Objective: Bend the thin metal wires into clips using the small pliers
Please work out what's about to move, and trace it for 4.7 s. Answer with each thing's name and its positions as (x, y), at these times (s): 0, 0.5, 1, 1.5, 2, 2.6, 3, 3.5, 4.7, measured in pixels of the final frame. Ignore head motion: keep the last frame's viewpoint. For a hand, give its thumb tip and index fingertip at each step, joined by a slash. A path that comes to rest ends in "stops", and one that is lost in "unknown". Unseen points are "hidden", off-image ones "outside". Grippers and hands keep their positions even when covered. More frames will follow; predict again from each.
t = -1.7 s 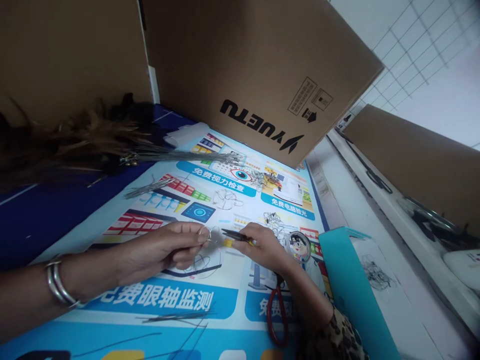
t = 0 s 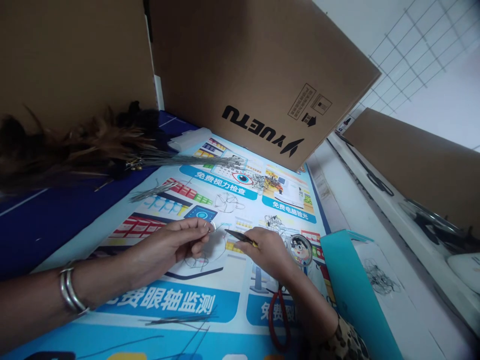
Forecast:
small pliers with yellow and black handles: (243, 238) (241, 241) (237, 244) (235, 244) stops
thin metal wire: (214, 231) (216, 231) (215, 240) (215, 241) (212, 238) (211, 239) (211, 241) (211, 240) (213, 237)
right hand: (235, 243)/(244, 248) (234, 247)/(243, 248) (228, 251)/(238, 253) (226, 251)/(237, 253) (222, 251)/(233, 256) (225, 250)/(235, 247) (227, 250)/(237, 247) (225, 250)/(235, 248) (222, 251)/(232, 255)

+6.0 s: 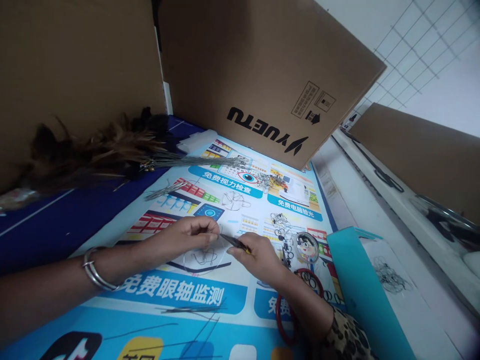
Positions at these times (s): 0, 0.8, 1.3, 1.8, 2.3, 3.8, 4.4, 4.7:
small pliers with yellow and black handles: (238, 243) (236, 245) (236, 245) (237, 242) (240, 246) (248, 243) (240, 247) (241, 249)
thin metal wire: (219, 235) (217, 239) (217, 239) (220, 235) (217, 218) stops
small bunch of bent wire clips: (204, 257) (204, 257) (204, 257) (204, 257) (204, 257) (222, 242) stops
left hand: (219, 238)/(213, 240) (219, 243)/(212, 247) (218, 242)/(211, 248) (219, 239)/(215, 244) (213, 216)/(213, 222) stops
right hand: (227, 250)/(239, 256) (226, 252)/(235, 256) (229, 251)/(237, 251) (229, 249)/(238, 251) (235, 253)/(244, 245) (245, 248)/(256, 245) (237, 253)/(247, 248) (238, 255)/(248, 250)

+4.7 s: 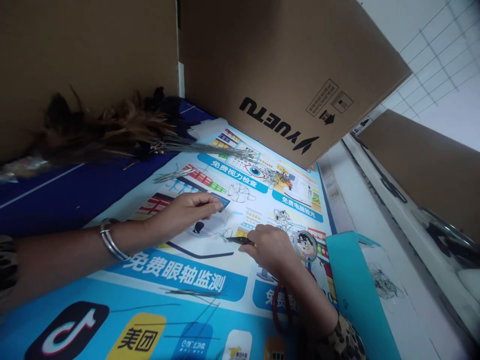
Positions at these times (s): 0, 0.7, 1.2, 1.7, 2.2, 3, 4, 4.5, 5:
small pliers with yellow and black handles: (244, 241) (253, 239) (252, 246) (248, 232) (240, 232) (253, 225) (250, 223) (249, 223) (244, 227)
thin metal wire: (224, 208) (224, 209) (223, 211) (224, 211) (224, 212) (224, 218) (225, 227) (228, 237) (228, 237)
left hand: (222, 205)/(220, 211) (223, 207)/(222, 212) (221, 209)/(220, 213) (222, 209)/(220, 215) (222, 210)/(221, 216) (224, 217)/(220, 223) (223, 227)/(223, 231) (226, 241)/(226, 246) (228, 241)/(220, 251)
right hand: (241, 246)/(250, 243) (247, 245)/(256, 242) (249, 252)/(257, 247) (246, 238)/(256, 234) (240, 239)/(249, 236) (261, 226)/(261, 229) (251, 227)/(259, 228) (248, 228)/(257, 229) (240, 235)/(251, 233)

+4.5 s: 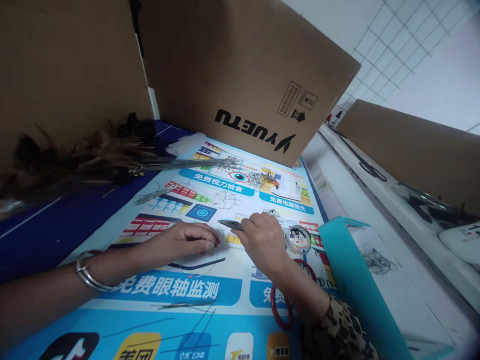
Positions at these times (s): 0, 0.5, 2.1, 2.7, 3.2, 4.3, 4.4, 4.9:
small pliers with yellow and black handles: (235, 225) (232, 231) (233, 236) (235, 231) (235, 230) (233, 232) (234, 231) (237, 229)
thin metal wire: (215, 242) (215, 243) hidden (211, 239) (210, 234) (214, 230) stops
right hand: (234, 230)/(245, 230) (229, 239)/(240, 235) (226, 242)/(235, 243) (228, 236)/(236, 243) (226, 236)/(236, 242) (227, 238)/(238, 245) (228, 236)/(239, 243) (230, 234)/(240, 242)

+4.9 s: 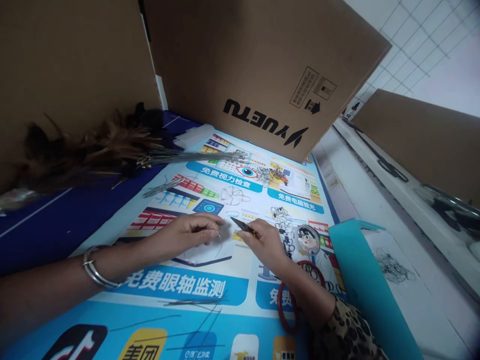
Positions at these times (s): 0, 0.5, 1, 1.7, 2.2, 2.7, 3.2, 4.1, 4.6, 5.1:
small pliers with yellow and black handles: (245, 227) (240, 232) (237, 236) (239, 234) (242, 229) (238, 234) stops
left hand: (218, 233)/(214, 242) (211, 235)/(220, 235) (212, 239)/(222, 240) (212, 234)/(209, 245) (214, 220)/(213, 236) (217, 225)/(214, 240) (216, 226)/(214, 241) (217, 224)/(214, 240) (218, 228)/(215, 239) (217, 228)/(213, 240)
right hand: (238, 232)/(248, 240) (234, 238)/(245, 245) (230, 242)/(240, 247) (231, 240)/(241, 246) (237, 235)/(243, 235) (233, 239)/(240, 236) stops

